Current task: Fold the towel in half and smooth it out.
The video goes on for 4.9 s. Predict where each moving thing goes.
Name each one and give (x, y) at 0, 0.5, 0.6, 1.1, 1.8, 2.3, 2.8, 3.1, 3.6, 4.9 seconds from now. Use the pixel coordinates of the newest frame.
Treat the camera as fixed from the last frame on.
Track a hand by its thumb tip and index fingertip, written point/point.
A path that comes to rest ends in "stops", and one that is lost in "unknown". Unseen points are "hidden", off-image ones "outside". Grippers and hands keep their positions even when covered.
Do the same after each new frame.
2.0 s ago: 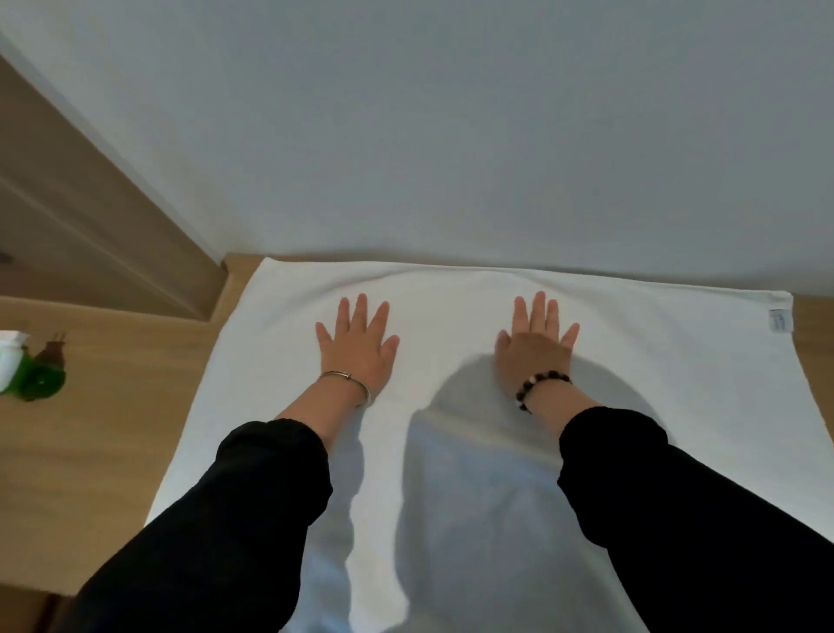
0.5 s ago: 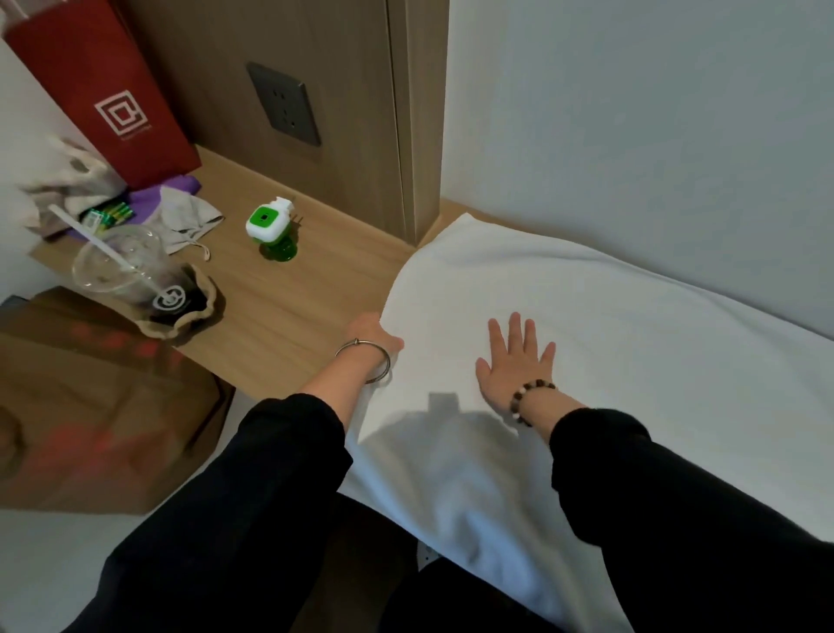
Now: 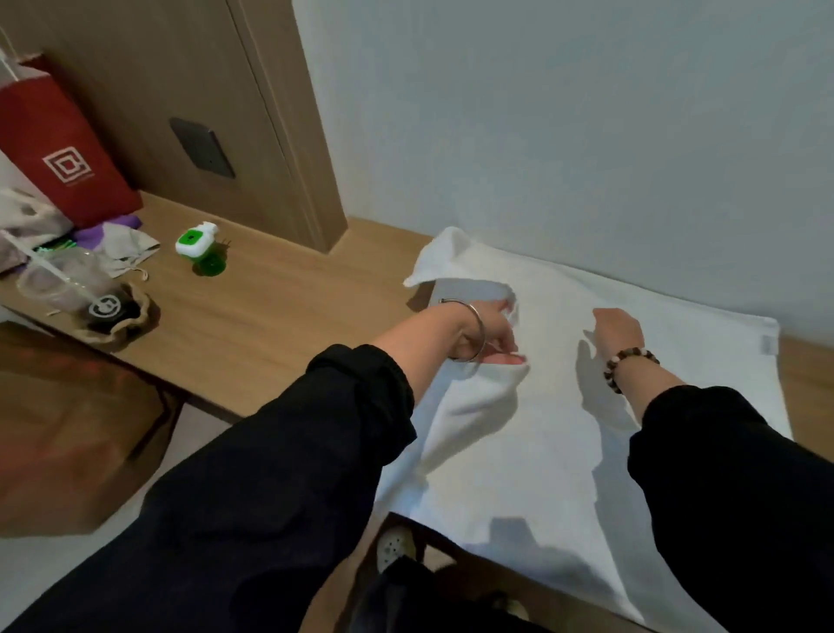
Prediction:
white towel: (573, 411) (609, 426) (609, 425) (604, 430) (574, 435) (561, 434) (540, 390) (535, 400) (535, 395) (534, 360)
left hand: (504, 355)/(506, 314) (511, 432)/(509, 425) (512, 439)/(512, 427) (551, 479)/(525, 413) (482, 413)/(509, 354) (500, 393)/(498, 354) (495, 327)/(493, 295) (474, 355)/(489, 329) (461, 319)/(473, 319) (470, 338)/(484, 306)
right hand: (605, 322)/(591, 337) (585, 397)/(601, 387) (582, 402)/(596, 401) (599, 411)/(586, 394) (560, 424)/(574, 406) (555, 405)/(561, 369) (549, 338)/(554, 308) (555, 373)/(554, 338) (586, 349)/(574, 340) (543, 359)/(552, 316)

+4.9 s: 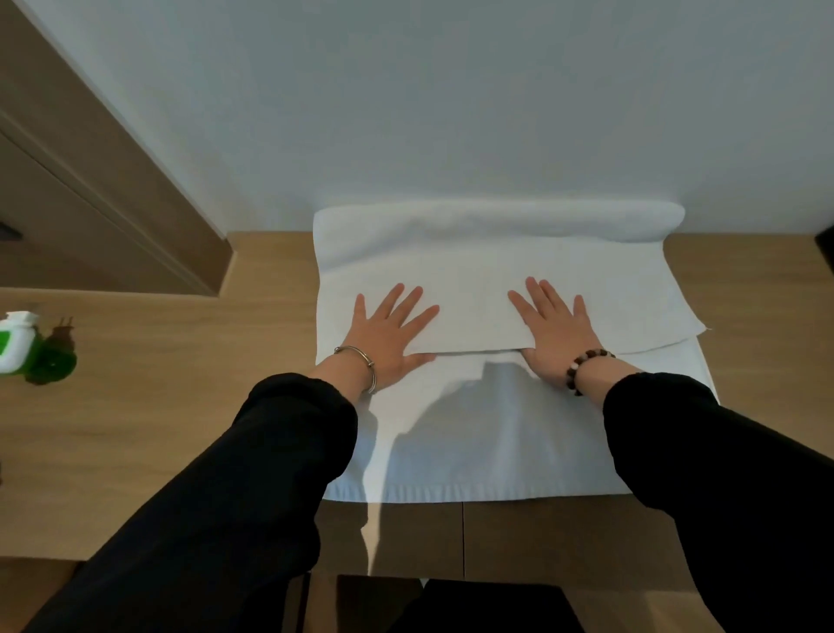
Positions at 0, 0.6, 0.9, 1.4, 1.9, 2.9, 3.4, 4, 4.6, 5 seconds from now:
white towel: (508, 346) (516, 380) (516, 383) (476, 342) (477, 337) (496, 393) (488, 378) (511, 405) (512, 393) (524, 402)
left hand: (432, 349)/(435, 302) (428, 473)/(451, 444) (465, 469)/(461, 415) (432, 422)/(421, 372) (415, 407)/(407, 365) (519, 451)/(500, 398) (522, 414)/(505, 376) (525, 445)/(540, 428) (472, 440)/(492, 403) (537, 466)/(532, 422)
right hand: (518, 343)/(513, 289) (585, 443)/(529, 412) (544, 473)/(516, 410) (504, 422)/(479, 362) (499, 395)/(474, 349) (592, 412)/(569, 395) (671, 375)/(648, 375) (654, 385)/(645, 402) (679, 385)/(690, 410) (583, 409)/(571, 390)

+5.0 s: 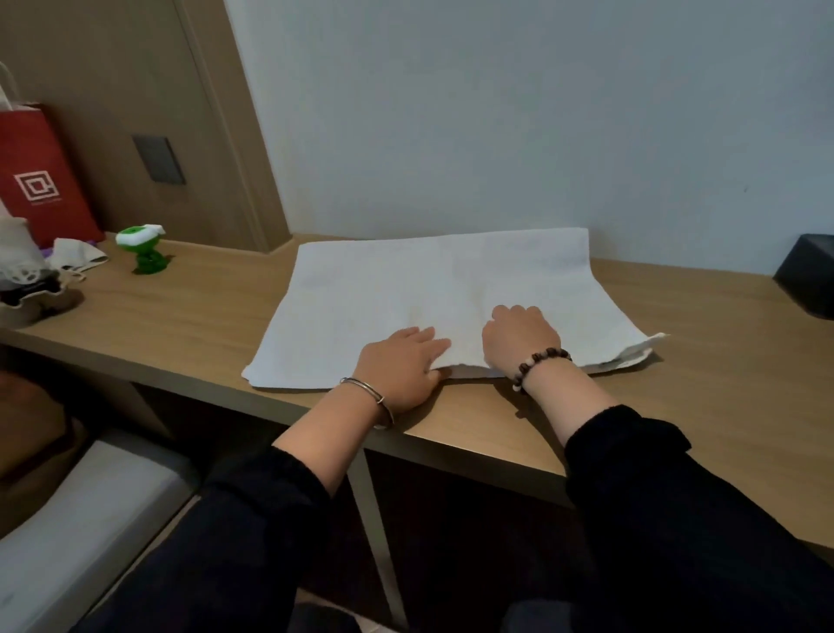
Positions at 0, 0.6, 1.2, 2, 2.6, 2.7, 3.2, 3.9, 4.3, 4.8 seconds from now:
left hand: (445, 363)/(451, 331) (241, 343)/(258, 337) (268, 279)/(286, 246) (238, 353)/(253, 340) (248, 356)/(261, 356) (264, 350)/(275, 350) (307, 369)/(311, 361) (292, 380)/(282, 382) (309, 371)/(311, 371) (357, 341)/(355, 349)
right hand: (497, 326)/(497, 325) (356, 360)/(360, 332) (417, 273)/(404, 277) (407, 338)/(396, 332) (403, 342)/(400, 347) (386, 354)/(379, 354) (384, 364)/(383, 376) (385, 361)/(383, 371) (381, 366)/(385, 378) (424, 366)/(417, 364)

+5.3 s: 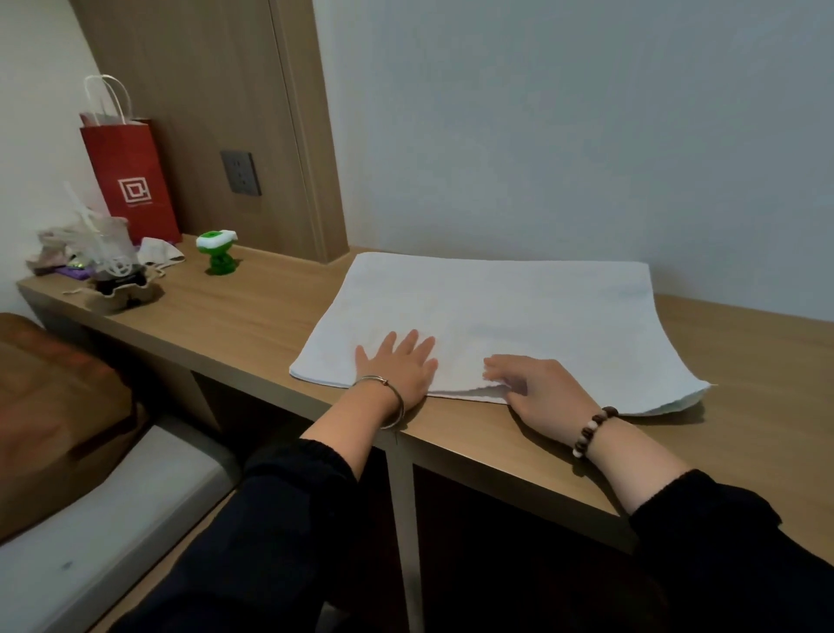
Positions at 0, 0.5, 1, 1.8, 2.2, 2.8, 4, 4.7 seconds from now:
white towel: (495, 326) (486, 324) (476, 318) stops
left hand: (427, 357)/(431, 334) (402, 348)/(410, 327) (456, 349)/(456, 329) (460, 352)/(457, 329) (528, 394)/(530, 382) (532, 386)/(529, 387) (541, 388)/(526, 392) (552, 358)/(531, 377)
right hand: (503, 385)/(480, 369) (519, 388)/(504, 380) (491, 381)/(477, 379) (589, 395)/(581, 402) (598, 394)/(584, 398) (645, 336)/(638, 378) (638, 379)/(631, 384) (627, 384)/(604, 403)

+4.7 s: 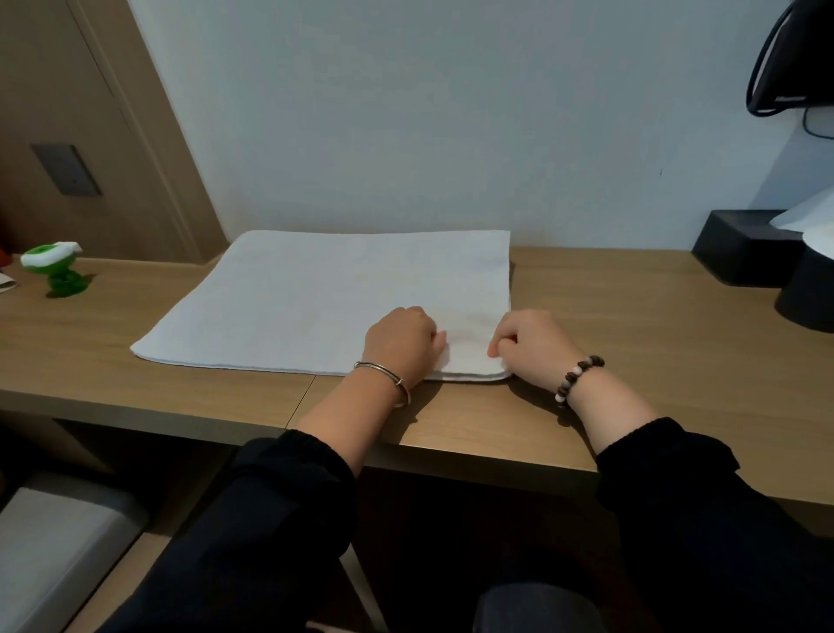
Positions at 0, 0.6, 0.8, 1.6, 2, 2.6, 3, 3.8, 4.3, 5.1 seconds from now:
white towel: (354, 298) (355, 305) (355, 304) (365, 311) (369, 327) (373, 321) (375, 323) (384, 323) (381, 324) (388, 334)
left hand: (438, 322)/(423, 345) (476, 365)/(471, 325) (478, 368)/(478, 328) (468, 348)/(463, 374) (471, 360)/(470, 339) (484, 369)/(487, 331) (484, 369)/(486, 331) (486, 375)/(493, 337) (491, 378)/(504, 347) (498, 396)/(488, 361)
right hand: (506, 334)/(488, 356) (519, 277)/(519, 297) (499, 273)/(505, 294) (506, 297)/(504, 312) (542, 285)/(512, 282) (558, 320)/(542, 299) (609, 290)/(600, 303) (595, 287)/(573, 283) (566, 281)/(573, 302) (521, 316)/(527, 312)

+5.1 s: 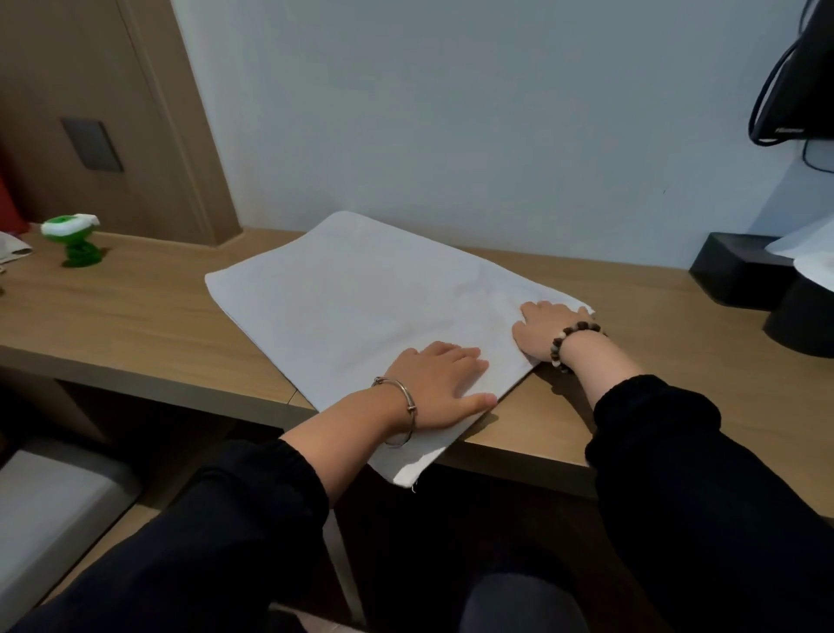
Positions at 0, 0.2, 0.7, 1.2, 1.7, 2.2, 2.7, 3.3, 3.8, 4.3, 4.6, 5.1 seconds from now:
white towel: (391, 324) (402, 341) (403, 352) (391, 354) (385, 368) (406, 322) (420, 308) (416, 298) (414, 298) (421, 298) (420, 304) (417, 308)
left hand: (492, 390)/(485, 357) (451, 326)/(456, 324) (441, 337)/(431, 309) (414, 334)/(415, 331) (450, 350)/(439, 319) (449, 331)/(453, 330) (422, 321)/(426, 300) (440, 310)/(430, 309) (440, 309)/(427, 313) (439, 305)/(429, 316) (440, 309)/(435, 312) (441, 314)/(432, 294)
right hand: (520, 318)/(526, 316) (520, 312)/(542, 336) (497, 309)/(514, 315) (471, 341)/(502, 361) (451, 299)/(442, 298) (500, 302)/(505, 311) (475, 317)/(482, 307) (608, 308)/(592, 296) (581, 320)/(582, 308) (595, 339)/(575, 324) (582, 312)/(574, 338) (548, 315)/(547, 288)

